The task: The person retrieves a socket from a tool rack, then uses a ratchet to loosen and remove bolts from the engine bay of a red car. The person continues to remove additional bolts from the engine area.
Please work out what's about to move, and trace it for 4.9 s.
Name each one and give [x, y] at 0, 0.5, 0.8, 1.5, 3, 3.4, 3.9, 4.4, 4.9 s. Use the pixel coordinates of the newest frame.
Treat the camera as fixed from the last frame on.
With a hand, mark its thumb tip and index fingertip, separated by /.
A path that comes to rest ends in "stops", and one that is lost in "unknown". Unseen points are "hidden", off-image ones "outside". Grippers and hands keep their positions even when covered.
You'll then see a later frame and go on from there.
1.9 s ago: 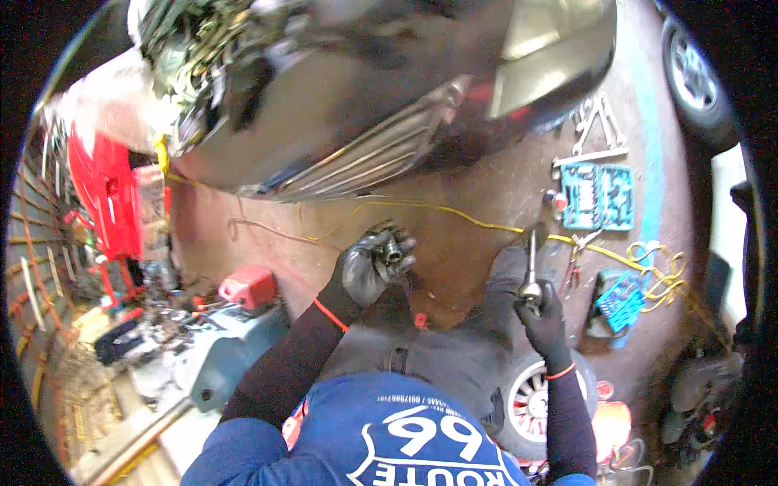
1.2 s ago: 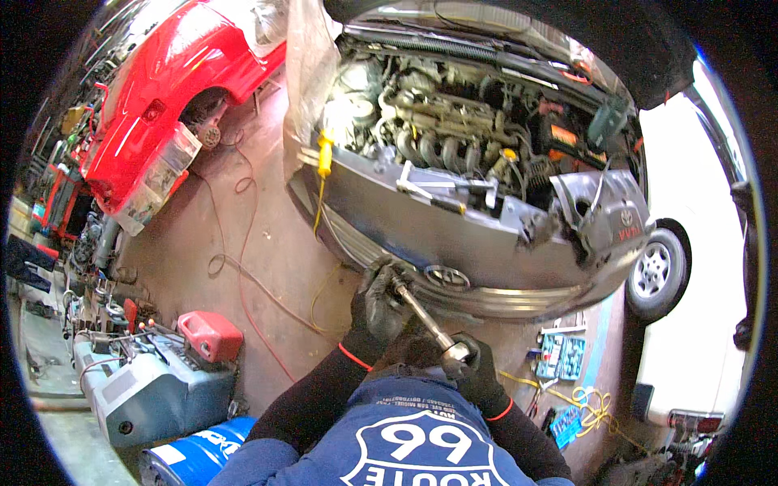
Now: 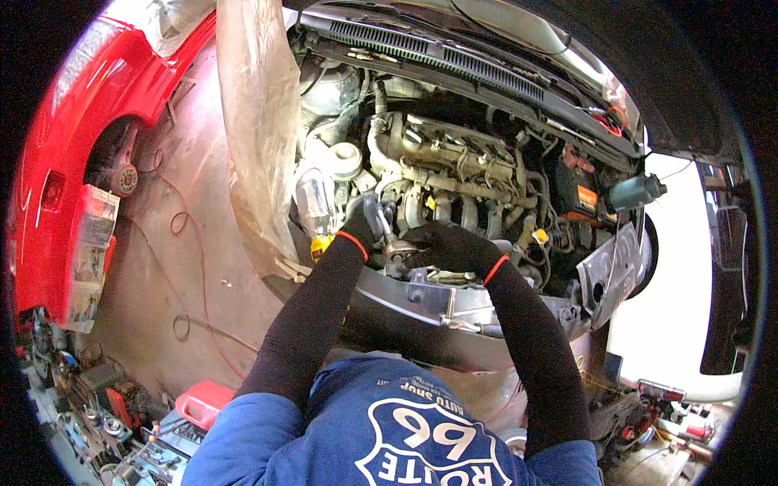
ratchet wrench with black and green grip: [407, 248] [414, 240] [424, 287] [463, 400] [514, 376] [491, 354] [441, 274] [404, 234] [283, 226]
steel extension bar: [383, 225] [376, 233] [401, 260] [437, 346] [520, 321] [537, 331] stops
black socket with swivel joint: [396, 267] [391, 236] [388, 219] [361, 204] [530, 308] [489, 294] [443, 226] [435, 182] [311, 160]
left hand: [374, 188]/[382, 192] [356, 207]/[365, 209] [380, 196]/[382, 197] [382, 206]/[388, 201] [534, 318]/[534, 315] [504, 332]/[504, 309] [442, 247]/[447, 215] [392, 252]/[384, 211] [274, 266]/[269, 247]
right hand: [406, 267]/[406, 246] [398, 258]/[404, 241] [399, 302]/[420, 263] [440, 399]/[458, 375] [507, 385]/[517, 377] [486, 363]/[497, 342] [427, 277]/[448, 239] [466, 194]/[432, 173] [314, 285]/[340, 256]

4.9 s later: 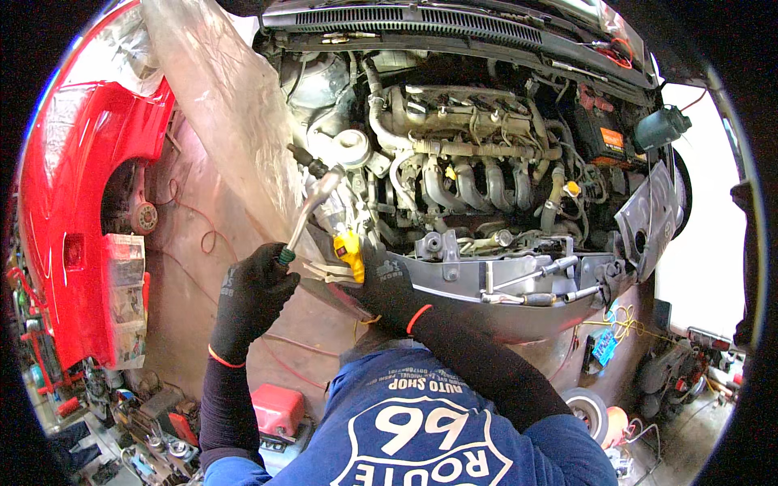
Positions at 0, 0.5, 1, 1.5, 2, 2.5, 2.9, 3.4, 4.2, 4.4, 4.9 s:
ratchet wrench with black and green grip: [295, 234] [353, 194] [366, 190] [390, 190] [400, 190] [382, 180] [396, 187] [388, 164] [378, 179] [376, 176] [386, 159]
left hand: [295, 277]/[287, 258] [329, 197]/[329, 189] [342, 172]/[338, 169] [372, 179]/[372, 179] [384, 178]/[382, 179] [368, 179]/[362, 174] [384, 175]/[378, 176] [380, 165]/[369, 159] [381, 177]/[388, 179] [389, 165]/[385, 166] [398, 168]/[398, 164]
right hand: [345, 282]/[367, 248] [434, 220]/[444, 206] [386, 209]/[398, 197] [399, 207]/[408, 197] [398, 204]/[406, 195] [402, 206]/[413, 196] [405, 209]/[414, 198] [405, 206]/[415, 194] [418, 208]/[423, 191] [433, 207]/[436, 197] [438, 204]/[442, 193]

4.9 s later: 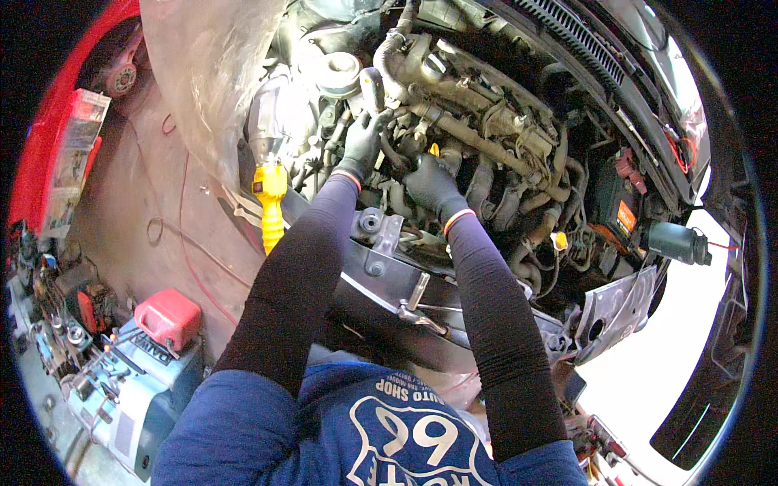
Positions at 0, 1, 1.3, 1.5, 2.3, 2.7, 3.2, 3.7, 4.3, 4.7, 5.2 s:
ratchet wrench with black and green grip: [374, 103] [362, 110] [369, 110] [372, 109] [360, 108] [376, 106] [379, 111] [367, 109] [373, 110] [370, 109] [377, 110]
left hand: [382, 119]/[385, 115] [404, 143]/[409, 125] [401, 141]/[405, 127] [406, 144]/[404, 132] [392, 130]/[397, 126] [400, 157]/[392, 145] [394, 152]/[394, 139] [402, 132]/[402, 130] [396, 122]/[403, 123] [387, 106]/[399, 103] [394, 116]/[399, 111]
right hand: [406, 177]/[416, 168] [340, 80]/[331, 63] [357, 87]/[354, 72] [350, 88]/[345, 71] [315, 93]/[304, 88] [356, 81]/[352, 69] [363, 85]/[355, 70] [335, 76]/[327, 67] [345, 23]/[332, 29] [335, 33]/[329, 27] [341, 55]/[354, 22]

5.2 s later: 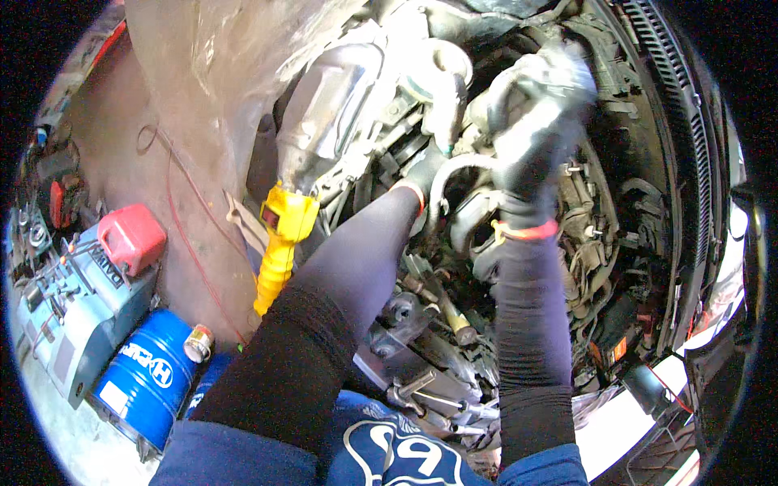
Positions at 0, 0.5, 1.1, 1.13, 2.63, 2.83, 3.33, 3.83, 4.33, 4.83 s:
ratchet wrench with black and green grip: [447, 124] [417, 121] [410, 98] [408, 93] [338, 364] [361, 432] outside outside [492, 451] [496, 409]
black socket with swivel joint: hidden hidden hidden hidden hidden hidden outside outside outside [449, 478]
left hand: [465, 142]/[469, 136] [459, 158]/[454, 152] [455, 154]/[457, 146] [450, 150]/[452, 145] [415, 398]/[419, 387] [393, 444]/[398, 435] outside outside [485, 452]/[502, 444] [488, 411]/[502, 406]
right hand: [464, 56]/[517, 32] [513, 78]/[517, 51] [535, 406]/[536, 381] [530, 415]/[531, 391] [439, 438]/[459, 420] [403, 455]/[415, 440] outside outside outside [454, 485]/[454, 474]

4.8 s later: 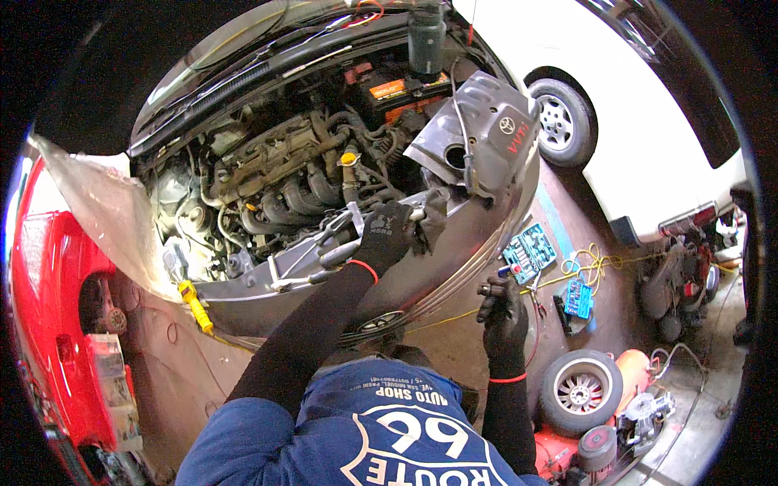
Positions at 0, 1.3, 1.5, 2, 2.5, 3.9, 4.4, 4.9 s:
ratchet wrench with black and green grip: [407, 217] [369, 239] stops
left hand: [410, 226]/[407, 211] [226, 243]/[229, 244] [252, 240]/[253, 238] [249, 221]/[259, 212] [251, 226]/[261, 220] [250, 216]/[256, 206] stops
right hand: [514, 285]/[493, 281] [373, 230]/[381, 214] [453, 275]/[463, 262] [468, 341]/[479, 322] [457, 308]/[460, 294] [454, 342]/[470, 328] [467, 362]/[478, 345] [457, 370]/[467, 357]

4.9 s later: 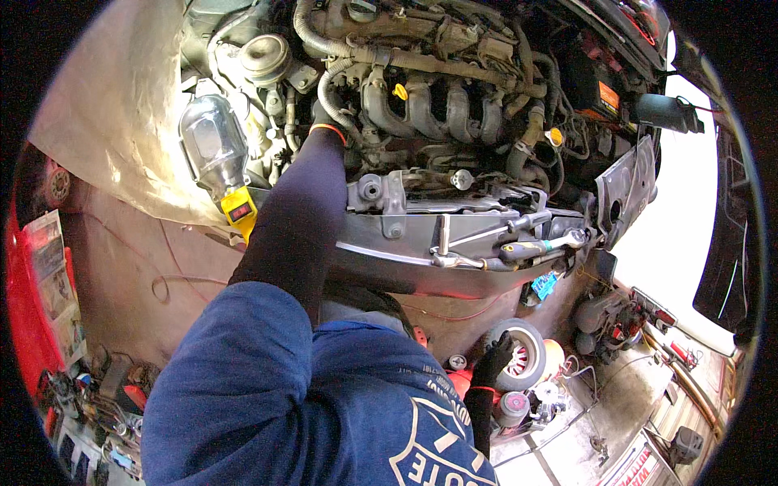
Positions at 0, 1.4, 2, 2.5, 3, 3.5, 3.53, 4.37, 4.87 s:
left hand: [333, 74]/[349, 65] [344, 76]/[351, 61] [337, 76]/[350, 64] [340, 76]/[350, 62] [340, 77]/[349, 64] [338, 75]/[348, 64] [340, 75]/[350, 63] [333, 72]/[351, 63] [327, 90]/[333, 86]
right hand: [492, 338]/[501, 330] [489, 333]/[494, 323] [485, 335]/[490, 320] [483, 333]/[491, 317] [483, 328]/[489, 317] [481, 333]/[487, 321] [480, 334]/[486, 321] [481, 326]/[482, 320] [479, 324]/[481, 319]

